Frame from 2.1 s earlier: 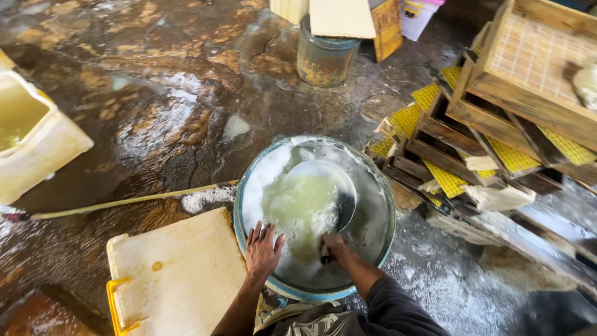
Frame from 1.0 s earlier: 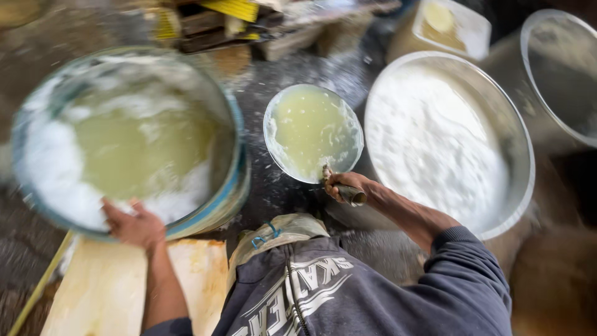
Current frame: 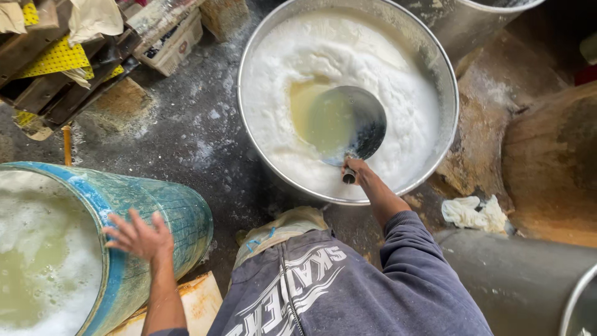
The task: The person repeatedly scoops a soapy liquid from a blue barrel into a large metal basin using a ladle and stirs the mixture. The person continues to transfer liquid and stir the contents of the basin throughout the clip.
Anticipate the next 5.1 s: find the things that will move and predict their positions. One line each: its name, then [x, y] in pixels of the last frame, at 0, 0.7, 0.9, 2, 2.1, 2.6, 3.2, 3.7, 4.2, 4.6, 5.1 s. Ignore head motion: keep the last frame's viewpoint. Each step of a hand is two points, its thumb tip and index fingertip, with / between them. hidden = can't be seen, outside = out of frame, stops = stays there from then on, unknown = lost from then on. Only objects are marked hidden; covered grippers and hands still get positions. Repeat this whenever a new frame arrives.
large metal ladle: [348, 128] [440, 110] [419, 85] [318, 59] [324, 69] [373, 124] [381, 139] [335, 66] [283, 56] [307, 90] [368, 133]
left hand: [155, 212]/[131, 208] [206, 236]/[192, 232] [215, 242]/[201, 244] [215, 211]/[204, 215] [215, 206]/[205, 207] [210, 221]/[203, 218] [196, 253]/[195, 257] [214, 254]/[215, 260] [221, 260]/[221, 268] [205, 224]/[199, 223] [204, 218]/[196, 213]
right hand: [341, 163]/[340, 162] [430, 152]/[458, 145] [414, 116]/[420, 116] [327, 85]/[341, 62] [335, 95]/[348, 75] [376, 144]/[398, 133] [376, 171]/[383, 168] [340, 97]/[344, 93] [303, 79]/[312, 59] [323, 115]/[332, 88] [376, 159]/[394, 143]

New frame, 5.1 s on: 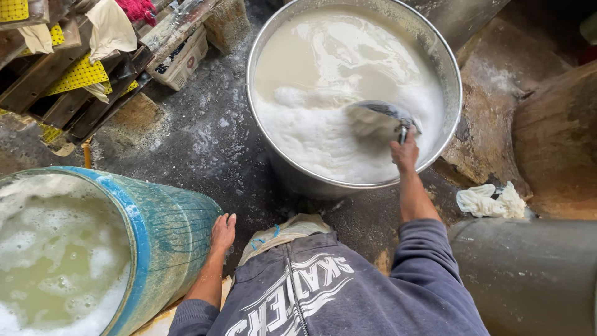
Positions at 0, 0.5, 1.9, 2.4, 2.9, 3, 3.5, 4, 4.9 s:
large metal ladle: [382, 119] [384, 113] [350, 97] [397, 120] [376, 95] [367, 82] [316, 50] [339, 83] [393, 107]
left hand: [234, 212]/[226, 210] [290, 177]/[284, 157] [307, 181]/[303, 159] [306, 185]/[305, 159] [307, 185]/[305, 160] [308, 184]/[304, 160] [312, 181]/[304, 159] stops
right hand: [393, 142]/[409, 125] [386, 146]/[392, 142] [366, 118]/[374, 93] [410, 147]/[430, 138] [378, 127]/[383, 126] [371, 115]/[375, 112] [334, 69]/[338, 62] [359, 103]/[364, 77] [397, 141]/[406, 135]

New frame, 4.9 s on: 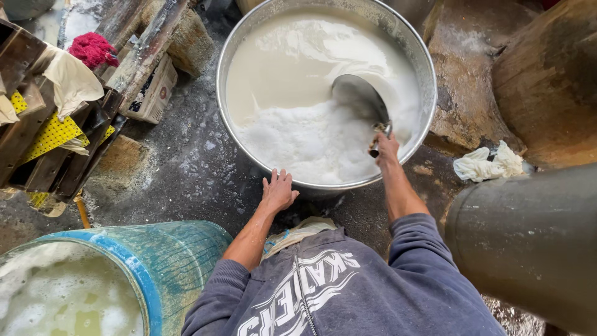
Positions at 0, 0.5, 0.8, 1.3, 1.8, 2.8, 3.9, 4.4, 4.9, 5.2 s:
large metal ladle: [363, 104] [304, 62] [269, 63] [304, 94] [374, 108] [311, 59] [348, 100] [382, 112] [331, 68] [289, 50]
left hand: [297, 193]/[288, 175] [297, 190]/[288, 176] [299, 188]/[287, 177] [302, 191]/[291, 176] [303, 192]/[295, 173] [299, 185]/[290, 175] [302, 189]/[294, 173] [303, 191]/[297, 172] [300, 184]/[291, 173] [299, 181]/[290, 172]
right hand: [374, 137]/[382, 129] [323, 89]/[325, 87] [294, 78]/[293, 69] [327, 107]/[325, 81] [387, 129]/[401, 107] [325, 83]/[329, 80] [367, 123]/[375, 95] [392, 144]/[401, 136] [342, 99]/[346, 96] [310, 68]/[313, 64]

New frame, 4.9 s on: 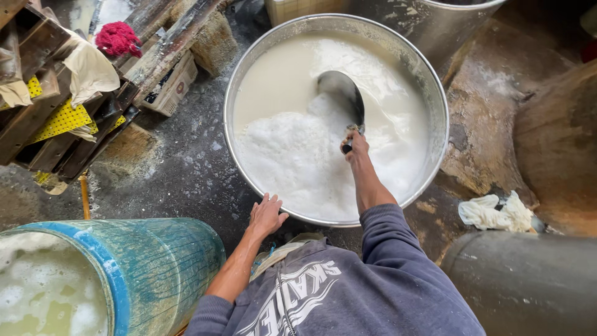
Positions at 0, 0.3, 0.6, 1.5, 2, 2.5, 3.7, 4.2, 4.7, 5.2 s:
large metal ladle: [342, 101] [302, 76] [285, 94] [347, 154] [269, 91] [2, 260] [28, 316] [162, 202] [308, 136] [339, 116]
left hand: [286, 216]/[281, 202] [287, 213]/[279, 200] [288, 213]/[280, 201] [209, 231]/[194, 213] outside [105, 328]/[108, 334] outside [112, 332]/[95, 330] [268, 225]/[262, 206] [272, 235]/[265, 221]
right hand: [349, 134]/[353, 131] [320, 97]/[325, 93] [309, 107]/[312, 97] [358, 168]/[371, 140] [310, 162]/[314, 141] [87, 256]/[95, 255] [98, 298]/[102, 297] [214, 224]/[216, 227] [321, 177]/[322, 177] [333, 150]/[334, 149]

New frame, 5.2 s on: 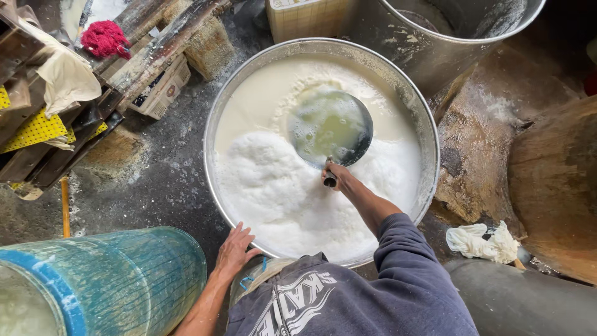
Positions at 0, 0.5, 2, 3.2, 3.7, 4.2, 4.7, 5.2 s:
large metal ladle: [330, 131] [355, 139] outside [9, 291] [187, 182] [280, 136] [305, 122] [343, 135]
left hand: [259, 252]/[253, 237] [270, 249]/[264, 234] outside outside [48, 326]/[34, 323] [226, 229]/[222, 214] [230, 233]/[227, 223] [207, 234]/[202, 214]
right hand: [323, 164]/[324, 164] [347, 177]/[347, 177] outside [81, 282]/[87, 285] [229, 215]/[231, 216] [286, 176]/[287, 176] [298, 158]/[296, 160] [333, 167]/[335, 165]

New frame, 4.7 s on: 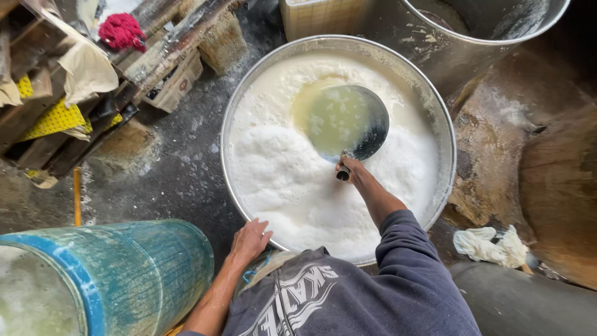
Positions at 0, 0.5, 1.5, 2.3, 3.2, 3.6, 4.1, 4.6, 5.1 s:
large metal ladle: [347, 125] [386, 140] outside [29, 324] [162, 174] [266, 134] [326, 121] [367, 150] [370, 138]
left hand: [270, 233]/[266, 223] [249, 233]/[244, 213] outside outside outside [164, 230]/[154, 219] [251, 230]/[249, 222] [240, 228]/[241, 221] [238, 227]/[237, 223]
right hand: [336, 161]/[335, 163] [373, 172]/[376, 170] [53, 272]/[68, 271] [86, 307]/[84, 310] [207, 204]/[208, 208] [276, 175]/[276, 174] [313, 151]/[313, 152] [353, 182]/[351, 182] [370, 169]/[378, 168]

